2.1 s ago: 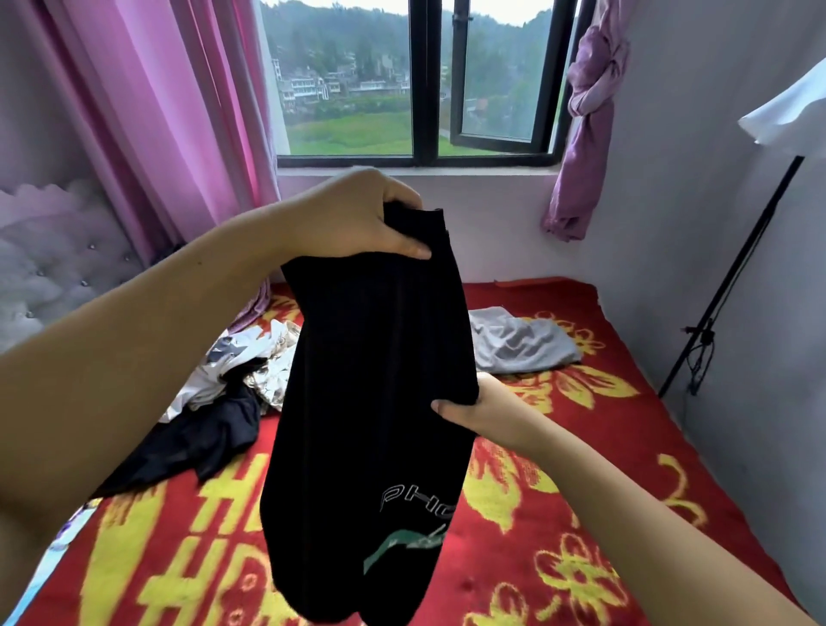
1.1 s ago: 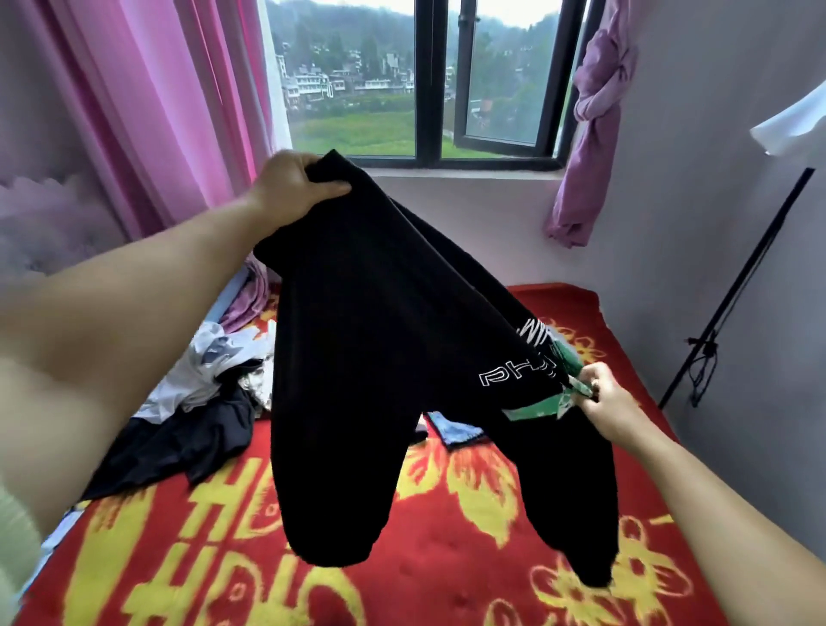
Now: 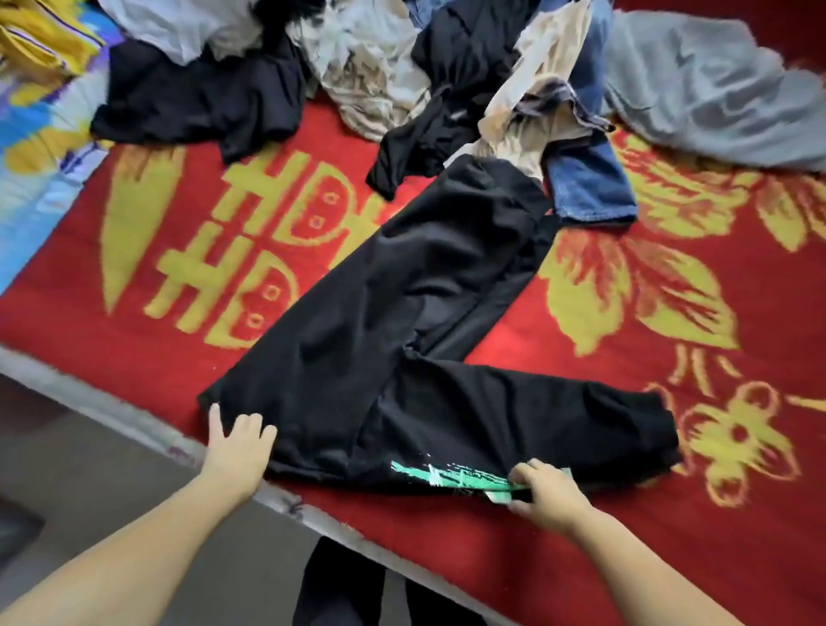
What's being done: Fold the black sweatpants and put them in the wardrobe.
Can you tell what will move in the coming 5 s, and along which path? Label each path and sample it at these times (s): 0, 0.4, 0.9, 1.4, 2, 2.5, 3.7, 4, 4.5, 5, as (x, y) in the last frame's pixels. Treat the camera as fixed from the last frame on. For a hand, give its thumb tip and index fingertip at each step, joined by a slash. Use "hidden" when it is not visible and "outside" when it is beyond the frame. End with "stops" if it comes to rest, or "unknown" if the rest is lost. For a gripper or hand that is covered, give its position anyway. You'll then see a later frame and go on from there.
black sweatpants: (394, 355) (396, 358) (419, 365) (392, 318) (407, 320) (405, 323) (427, 324) (399, 352) (430, 327) (429, 340)
left hand: (239, 465)/(265, 426) (454, 493)/(482, 438) (450, 472)/(484, 460) (323, 381)/(322, 361) (261, 406)/(265, 408) (245, 424)/(256, 416) (321, 361)/(370, 344) (308, 360)/(311, 376) (438, 280)/(449, 248) (384, 280)/(387, 256)
right hand: (508, 495)/(510, 483) (656, 440)/(691, 459) (696, 363)/(703, 357) (433, 339)/(440, 298) (338, 463)/(343, 401) (362, 462)/(341, 449) (438, 440)/(415, 380) (429, 449)/(405, 436) (455, 304)/(469, 273) (517, 352)/(540, 335)

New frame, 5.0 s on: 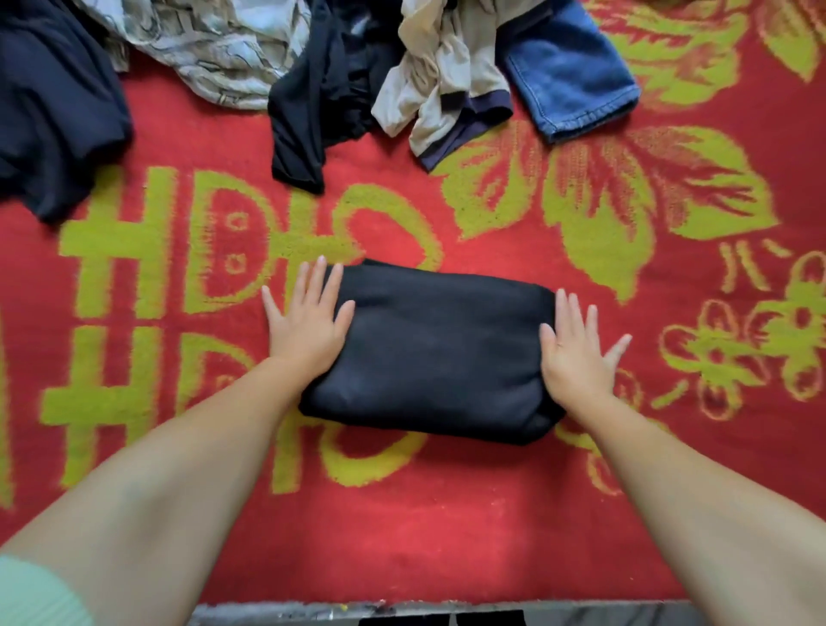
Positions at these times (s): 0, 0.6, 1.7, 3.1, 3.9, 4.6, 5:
black sweatpants: (435, 352) (442, 333) outside outside outside outside outside
left hand: (347, 301)/(334, 265) (355, 394)/(403, 339) outside outside outside outside outside
right hand: (545, 325)/(561, 290) (461, 403)/(442, 333) outside outside outside outside outside

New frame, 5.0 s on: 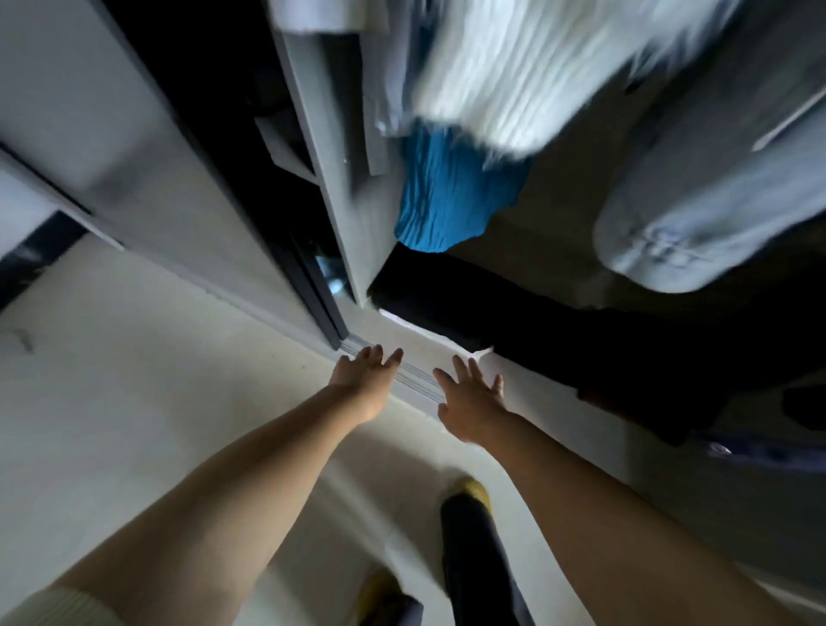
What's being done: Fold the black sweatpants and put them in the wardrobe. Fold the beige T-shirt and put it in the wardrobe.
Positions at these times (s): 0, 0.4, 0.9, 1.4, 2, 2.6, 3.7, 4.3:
left hand: (370, 382)/(395, 342) (353, 558)/(387, 493) unknown
right hand: (442, 399)/(438, 364) (523, 620)/(500, 555) unknown

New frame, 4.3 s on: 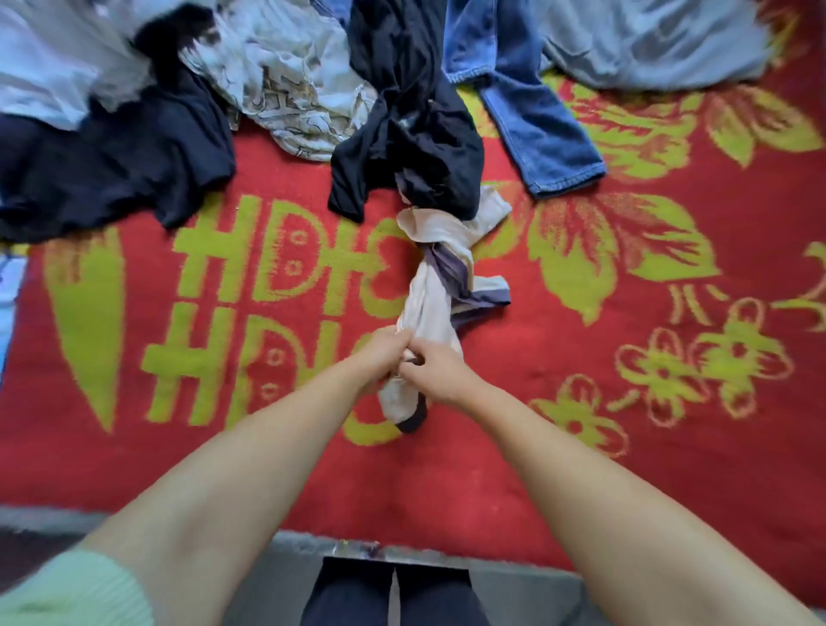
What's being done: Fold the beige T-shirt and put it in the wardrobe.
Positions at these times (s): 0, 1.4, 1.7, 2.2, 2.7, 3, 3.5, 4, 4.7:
beige sleeveless T-shirt with dark trim: (435, 297) (363, 426) (477, 490) (466, 247) (533, 237) (636, 430) hidden hidden (567, 267)
left hand: (411, 340)/(413, 349) (461, 271)/(472, 240) (518, 56)/(526, 60) unknown
right hand: (402, 366)/(398, 364) (586, 135)/(518, 106) unknown

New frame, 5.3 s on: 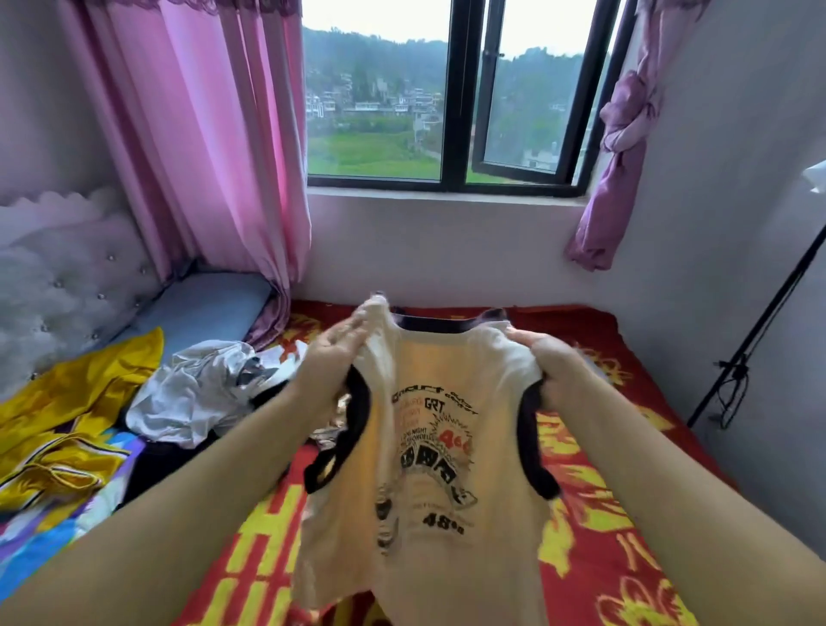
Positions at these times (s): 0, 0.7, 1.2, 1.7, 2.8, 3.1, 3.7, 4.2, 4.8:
beige sleeveless T-shirt with dark trim: (432, 465) (461, 441) (436, 443) (395, 321) outside outside outside outside outside
left hand: (372, 326)/(384, 310) (445, 324)/(455, 265) (439, 304)/(430, 316) (362, 174)/(365, 174) outside outside outside (429, 584)/(423, 570) (450, 551)/(456, 542)
right hand: (499, 334)/(485, 345) (470, 317)/(446, 311) (511, 318)/(510, 332) (494, 161)/(481, 172) outside outside outside outside/(442, 613) outside/(460, 617)

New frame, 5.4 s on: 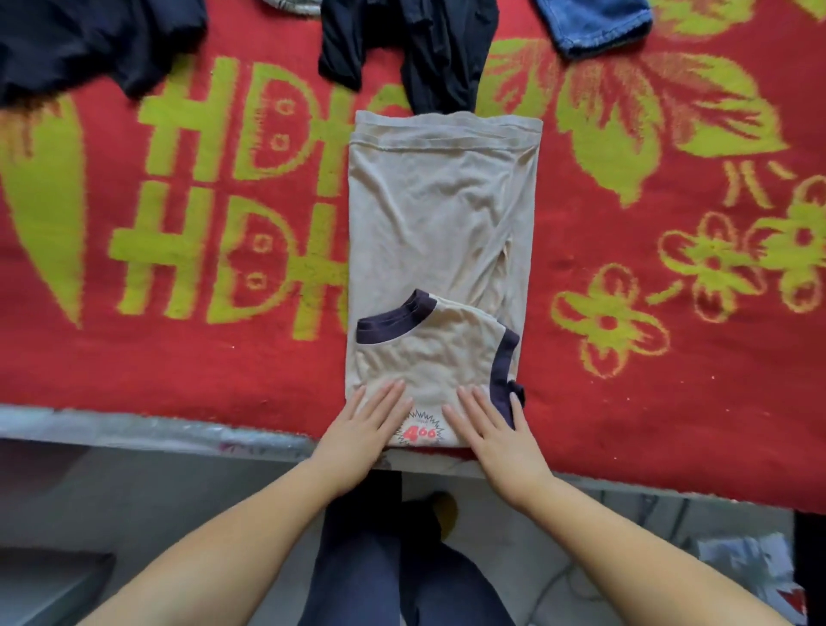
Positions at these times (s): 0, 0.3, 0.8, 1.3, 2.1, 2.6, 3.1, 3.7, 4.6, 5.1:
beige sleeveless T-shirt with dark trim: (441, 284) (436, 287) (439, 219) (439, 219) (435, 211) (433, 215) (434, 212) (421, 217) outside outside
left hand: (360, 459)/(398, 398) (357, 430)/(381, 406) (371, 196)/(363, 178) (369, 285)/(399, 267) (424, 191)/(424, 152) (347, 221)/(333, 187) (391, 238)/(423, 200) (327, 238)/(396, 172) outside outside
right hand: (487, 445)/(449, 397) (487, 432)/(442, 397) (525, 207)/(531, 178) (490, 306)/(468, 255) (430, 204)/(434, 169) (529, 240)/(538, 201) (469, 244)/(445, 195) (488, 240)/(435, 182) outside outside

